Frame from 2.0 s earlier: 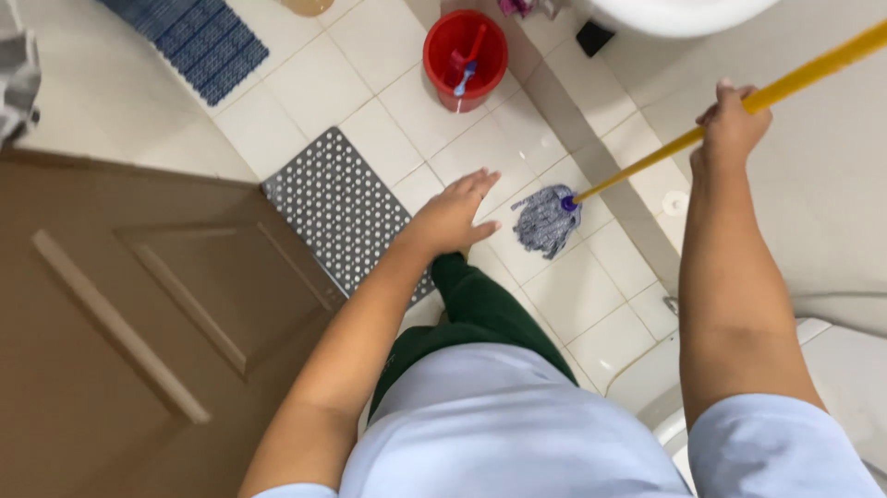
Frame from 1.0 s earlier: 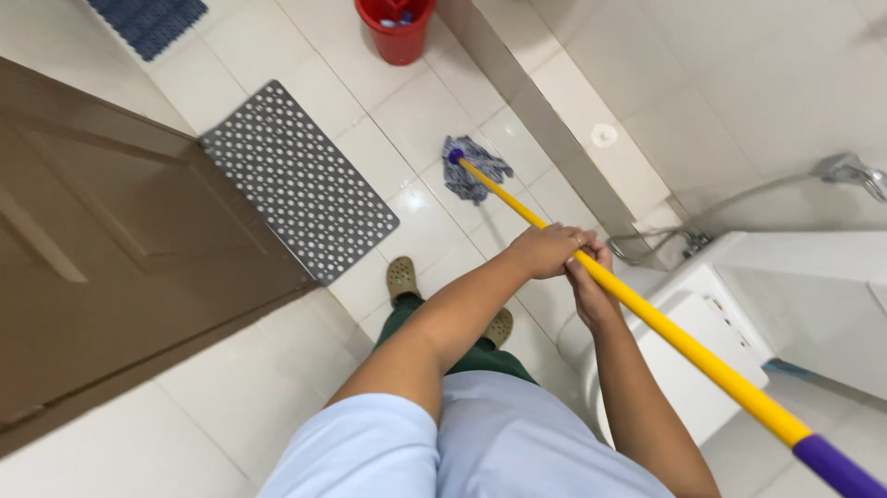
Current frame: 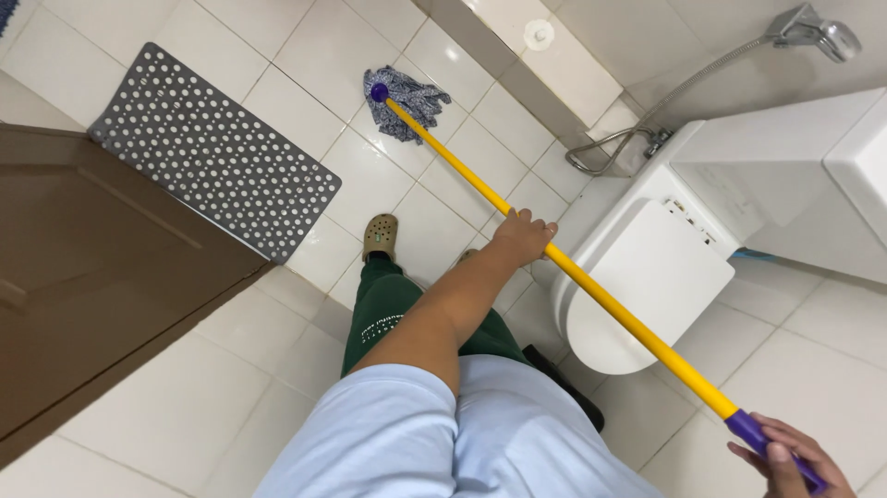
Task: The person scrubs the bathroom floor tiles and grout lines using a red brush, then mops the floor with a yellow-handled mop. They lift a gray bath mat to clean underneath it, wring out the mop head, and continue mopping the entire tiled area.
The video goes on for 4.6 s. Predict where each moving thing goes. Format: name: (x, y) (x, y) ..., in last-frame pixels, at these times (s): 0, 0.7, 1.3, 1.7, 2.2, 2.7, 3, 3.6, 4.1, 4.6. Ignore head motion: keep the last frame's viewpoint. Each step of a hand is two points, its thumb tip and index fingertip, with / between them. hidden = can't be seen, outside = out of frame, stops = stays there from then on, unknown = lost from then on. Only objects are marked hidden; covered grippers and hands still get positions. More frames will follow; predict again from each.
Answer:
yellow-handled string mop: (534, 237) (314, 145) (430, 211) (549, 296) (480, 235) (372, 156) (409, 181) (529, 266) (488, 167) (546, 234)
left hand: (544, 257)/(545, 230) (341, 172)/(331, 136) (446, 241)/(437, 194) (566, 323)/(573, 306) (482, 243)/(496, 230) (386, 180)/(381, 151) (421, 197)/(414, 173) (551, 310)/(566, 295) (484, 186)/(490, 167) (572, 275)/(588, 256)
right hand: (773, 435)/(762, 435) (460, 248)/(455, 228) (619, 355)/(615, 329) outside/(785, 479) (672, 373)/(658, 368) (502, 255)/(497, 238) (559, 296)/(548, 283) outside (597, 309)/(587, 301) (750, 444)/(722, 427)

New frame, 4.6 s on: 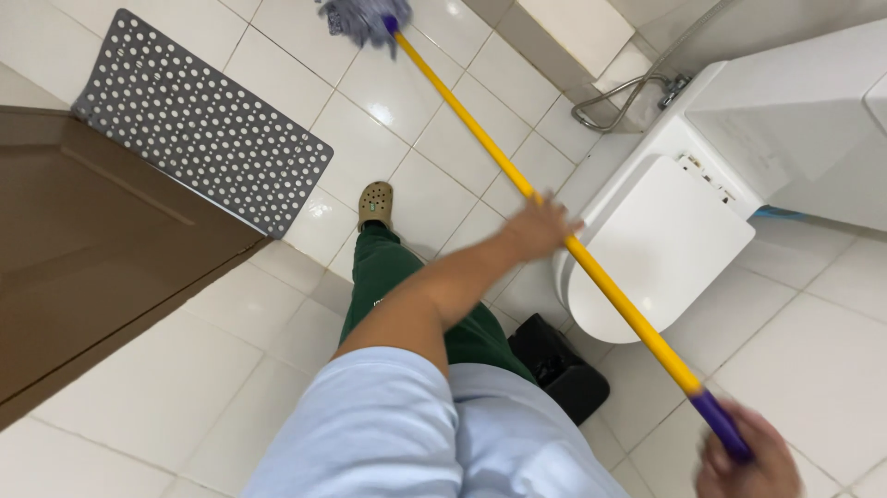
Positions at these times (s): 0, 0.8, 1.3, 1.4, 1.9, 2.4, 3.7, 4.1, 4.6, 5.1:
yellow-handled string mop: (534, 201) (506, 196) (300, 127) (294, 131) (461, 208) (495, 229) (103, 147) (219, 196) (337, 318) (358, 437)
left hand: (564, 244)/(582, 223) (544, 227)/(556, 206) (333, 148)/(343, 129) (331, 158)/(340, 137) (492, 222)/(499, 207) (534, 261)/(547, 249) (213, 197)/(154, 195) (337, 277)/(300, 280) (433, 497)/(439, 461) outside
right hand: (750, 424)/(720, 406) (796, 348)/(789, 325) (442, 220)/(446, 201) (423, 247)/(429, 222) (653, 365)/(659, 328) (690, 389)/(699, 365) (211, 239)/(188, 254) (350, 280)/(312, 297) (400, 328)/(363, 340) (386, 340)/(367, 342)

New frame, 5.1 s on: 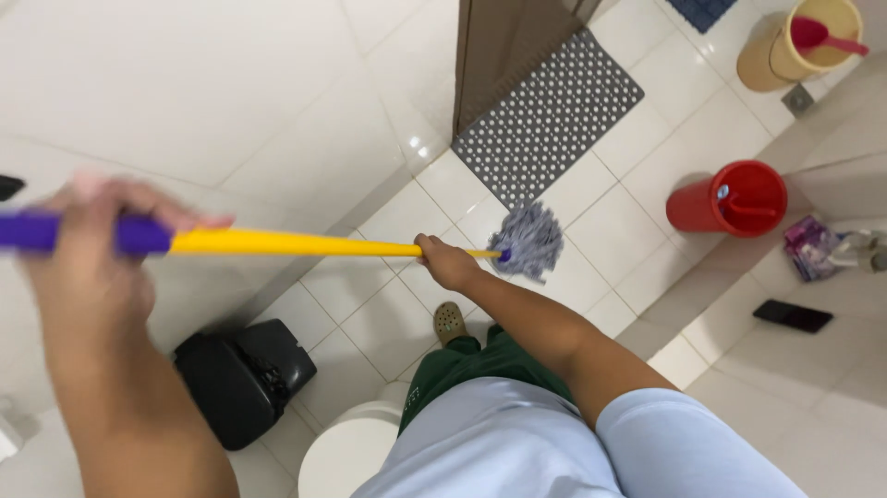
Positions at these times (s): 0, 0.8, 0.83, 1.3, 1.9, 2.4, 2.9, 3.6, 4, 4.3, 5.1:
yellow-handled string mop: (395, 249) (455, 64) (459, 59) (496, 52) (529, 27) (489, 76) (458, 104) (492, 107) (505, 90) (503, 81) (462, 112)
left hand: (82, 180)/(156, 227) (502, 17)/outside (508, 9)/outside outside outside outside (441, 34)/outside (522, 86)/(544, 43) (528, 85)/(534, 52) (528, 79)/(534, 48) (492, 126)/(494, 96)
right hand: (418, 263)/(417, 243) (443, 124)/(447, 110) (445, 122)/(448, 107) (481, 94)/(473, 69) (491, 113)/(477, 93) (471, 134)/(470, 109) (450, 151)/(457, 136) (480, 154)/(480, 125) (484, 150)/(480, 121) (488, 151)/(483, 135) (466, 161)/(461, 140)

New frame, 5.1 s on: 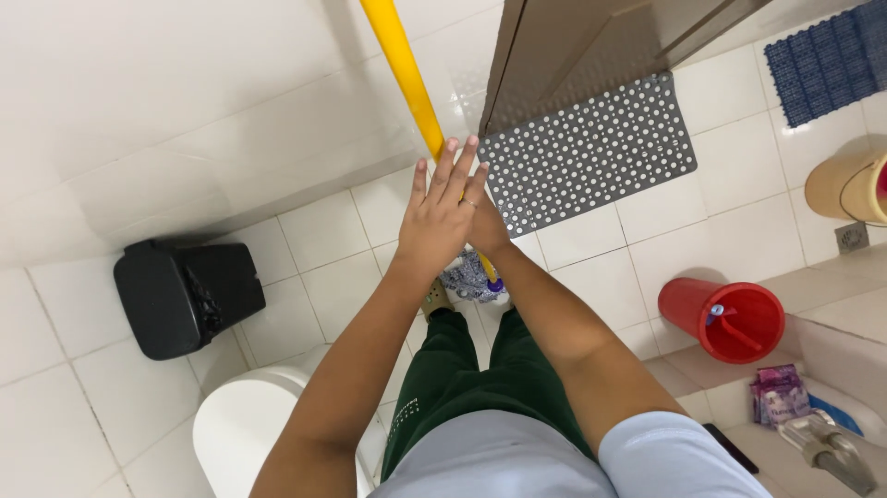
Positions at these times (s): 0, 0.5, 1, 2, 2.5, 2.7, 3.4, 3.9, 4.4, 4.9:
yellow-handled string mop: (443, 163) (452, 183) (459, 256) (570, 205) stops
gray perforated bath mat: (588, 155) (588, 155) (588, 155) (553, 189) (547, 184) (546, 181) (589, 189) (622, 191) (611, 233) (727, 189)
left hand: (464, 197)/(480, 165) (506, 200)/(526, 172) (528, 244)/(519, 234) (501, 218)/(494, 226) (501, 211)/(498, 213) (505, 209)/(503, 211) (542, 223)/(540, 228) (561, 244)/(556, 249) (548, 254)/(539, 256) (747, 159)/(731, 159)
right hand: (441, 205)/(447, 178) (473, 220)/(486, 190) (559, 260)/(561, 261) (581, 223)/(576, 230) (575, 220)/(572, 221) (576, 214)/(572, 216) (634, 203)/(634, 206) (666, 216)/(665, 223) (654, 240)/(651, 248) (860, 184)/(863, 187)

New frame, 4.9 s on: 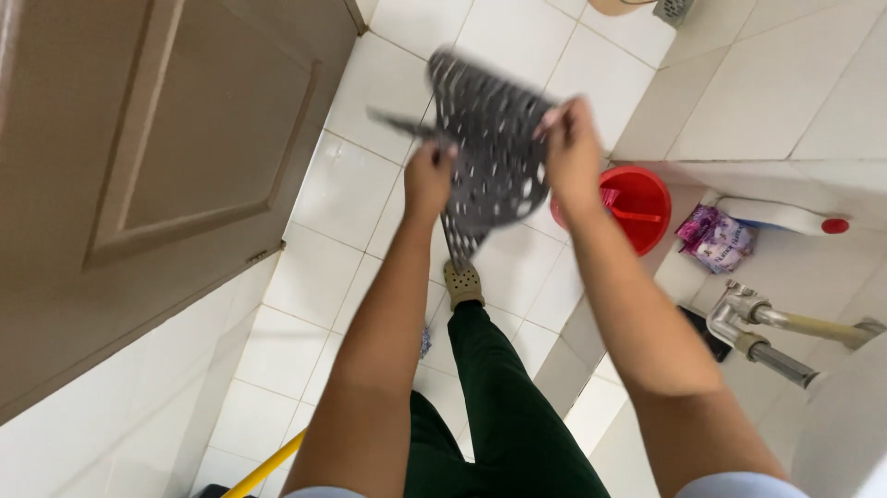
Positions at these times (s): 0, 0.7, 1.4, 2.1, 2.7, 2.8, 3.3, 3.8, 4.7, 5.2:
yellow-handled string mop: (277, 459) (280, 488) outside outside outside outside outside outside outside outside
gray perforated bath mat: (485, 152) (454, 58) stops
left hand: (452, 151)/(445, 153) (387, 371)/(376, 351) outside/(178, 483) (485, 478)/(490, 447) outside outside outside outside outside outside
right hand: (552, 117)/(555, 122) (431, 346)/(425, 325) outside outside outside outside outside outside outside outside

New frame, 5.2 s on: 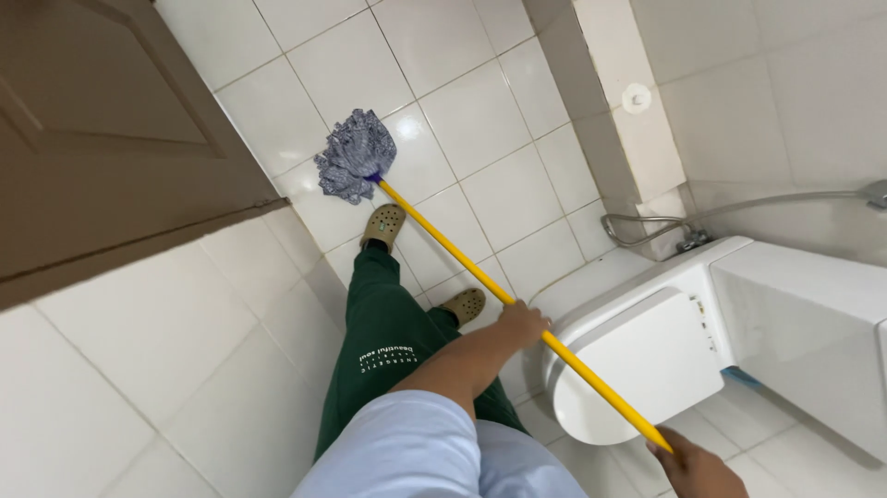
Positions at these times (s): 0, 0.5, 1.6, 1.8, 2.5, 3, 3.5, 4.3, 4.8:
yellow-handled string mop: (513, 304) (353, 148) (548, 363) (529, 317) (463, 136) (576, 336) (598, 300) (461, 92) (413, 44)
left hand: (538, 332)/(543, 325) (352, 168)/(363, 151) (569, 407)/(574, 406) (555, 355)/(547, 348) (456, 166)/(466, 142) (590, 369)/(605, 359) (609, 333)/(624, 330) (466, 126)/(462, 103) (432, 49)/(425, 74)
right hand: (650, 444)/(664, 434) (436, 226)/(449, 217) unknown

